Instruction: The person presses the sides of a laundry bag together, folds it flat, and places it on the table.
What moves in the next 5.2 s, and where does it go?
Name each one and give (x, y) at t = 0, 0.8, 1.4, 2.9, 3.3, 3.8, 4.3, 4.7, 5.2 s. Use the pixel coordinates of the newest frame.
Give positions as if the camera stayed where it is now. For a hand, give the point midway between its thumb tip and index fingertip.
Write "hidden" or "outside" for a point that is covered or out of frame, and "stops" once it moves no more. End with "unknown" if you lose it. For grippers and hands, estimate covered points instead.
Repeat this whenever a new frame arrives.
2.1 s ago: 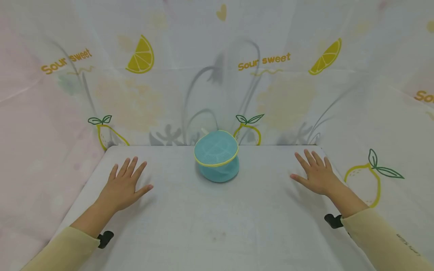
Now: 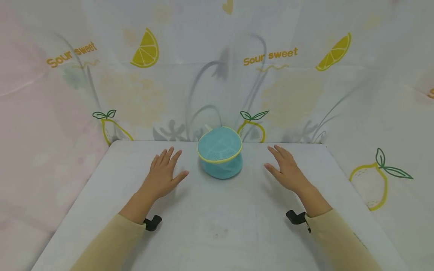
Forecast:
left hand: (180, 162) (194, 154) (198, 146) (206, 146) (207, 148) (207, 149) (208, 149) (209, 150) (210, 154)
right hand: (263, 156) (246, 150) (235, 145) unknown

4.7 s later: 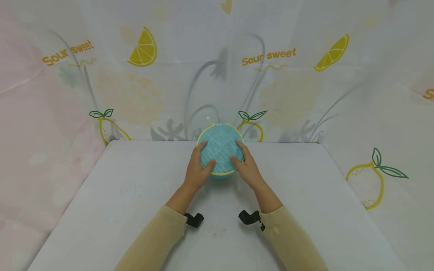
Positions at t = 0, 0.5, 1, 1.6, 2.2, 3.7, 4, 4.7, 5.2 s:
blue mesh laundry bag with yellow trim: (220, 150) (223, 152) (225, 153) (226, 153) (220, 154) (221, 157) (221, 158) stops

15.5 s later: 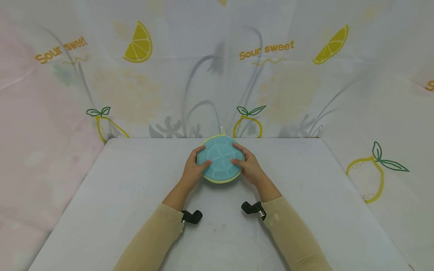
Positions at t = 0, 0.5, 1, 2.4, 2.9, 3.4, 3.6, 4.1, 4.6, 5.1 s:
left hand: (204, 153) (204, 153) (205, 154) (205, 160) (209, 162) (210, 163) stops
right hand: (228, 152) (228, 153) (229, 154) (234, 154) (232, 155) (226, 162) (225, 164) stops

